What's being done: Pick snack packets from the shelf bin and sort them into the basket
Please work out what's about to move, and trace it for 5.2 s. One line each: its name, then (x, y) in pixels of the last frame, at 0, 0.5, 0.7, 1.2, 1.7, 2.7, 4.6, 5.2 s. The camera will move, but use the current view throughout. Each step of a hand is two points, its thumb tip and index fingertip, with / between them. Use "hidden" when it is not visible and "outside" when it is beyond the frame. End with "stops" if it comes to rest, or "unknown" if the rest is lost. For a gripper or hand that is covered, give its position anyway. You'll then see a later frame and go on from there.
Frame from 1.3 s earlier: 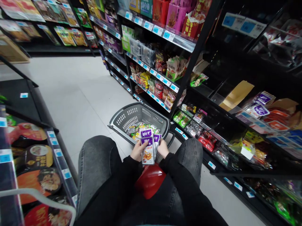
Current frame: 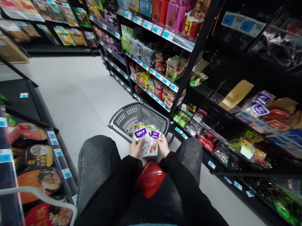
left hand: (144, 138)/(142, 137) (150, 141)/(148, 139) (151, 141)/(149, 140) (144, 138)/(147, 138) (150, 143)/(143, 133) (149, 142)/(150, 140) (153, 146)/(153, 145) (150, 142)/(148, 141)
right hand: (156, 139)/(157, 135) (153, 139)/(152, 142) unknown

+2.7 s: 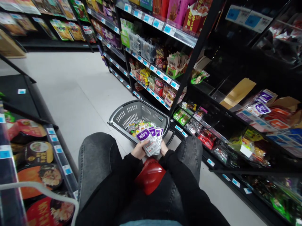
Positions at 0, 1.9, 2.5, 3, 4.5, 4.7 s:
left hand: (149, 140)/(150, 137) (153, 143)/(153, 143) (150, 140)/(148, 138) (147, 135)/(148, 136) (153, 144)/(150, 137) (154, 146)/(151, 139)

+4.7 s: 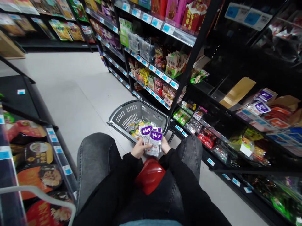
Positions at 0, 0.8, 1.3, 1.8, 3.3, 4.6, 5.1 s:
left hand: (153, 146)/(150, 139) (148, 138)/(149, 138) (145, 136)/(145, 136) (149, 138)/(150, 137) (150, 140)/(149, 140) (149, 138)/(147, 141) (147, 138)/(147, 138)
right hand: (154, 136)/(153, 136) (153, 138)/(155, 134) (155, 136)/(156, 133) (158, 133)/(154, 135) (154, 136)/(156, 131) (158, 134)/(156, 134) (155, 136)/(157, 134)

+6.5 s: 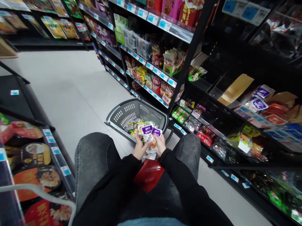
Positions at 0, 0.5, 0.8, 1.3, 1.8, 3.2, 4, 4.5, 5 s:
bunch of purple and white snack packets: (151, 141) (147, 143) stops
left hand: (151, 141)/(145, 130) (147, 138)/(151, 137) (146, 138)/(149, 136) (149, 139)/(146, 137) (146, 138)/(144, 136) (149, 139)/(148, 137) (149, 142)/(147, 137) (145, 138)/(145, 136) (147, 139)/(148, 137)
right hand: (154, 135)/(157, 133) (149, 137)/(151, 134) (152, 134)/(154, 132) (157, 134)/(157, 129) (149, 137)/(150, 134) (152, 135)/(154, 137) (147, 140)/(150, 133) (161, 133)/(161, 133) unknown

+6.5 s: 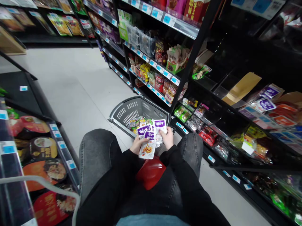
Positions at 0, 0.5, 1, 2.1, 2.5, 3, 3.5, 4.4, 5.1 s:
left hand: (150, 139)/(147, 135) (151, 139)/(147, 134) (151, 138)/(148, 134) (149, 135)/(149, 134) (148, 135)/(146, 132) (146, 133)/(147, 130) (149, 135)/(148, 133) (149, 134)/(149, 131) (147, 133)/(148, 131)
right hand: (161, 130)/(163, 129) (159, 132)/(158, 133) (154, 133)/(154, 132) (146, 140)/(153, 130) (162, 129)/(164, 128) (160, 132)/(160, 132) (156, 133)/(153, 134) (155, 133)/(156, 131) (158, 131)/(156, 132)

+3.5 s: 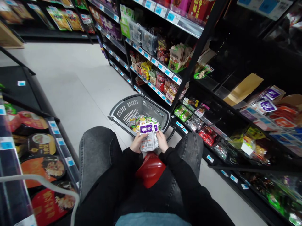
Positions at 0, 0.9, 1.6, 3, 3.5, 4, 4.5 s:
left hand: (149, 134)/(148, 132) (149, 133)/(149, 129) (148, 131)/(148, 129) (150, 132)/(149, 131) (148, 132)/(140, 122) (150, 134)/(146, 127) (142, 130)/(139, 124)
right hand: (157, 132)/(154, 133) (156, 132)/(156, 130) (158, 130)/(156, 131) (156, 131)/(157, 133) (159, 132)/(158, 132) (148, 136)/(152, 133) (149, 135)/(149, 132)

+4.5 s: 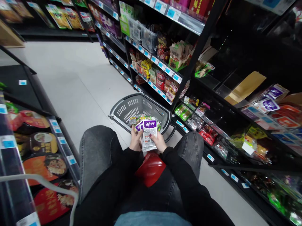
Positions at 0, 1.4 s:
left hand: (142, 129)/(139, 123) (145, 131)/(147, 132)

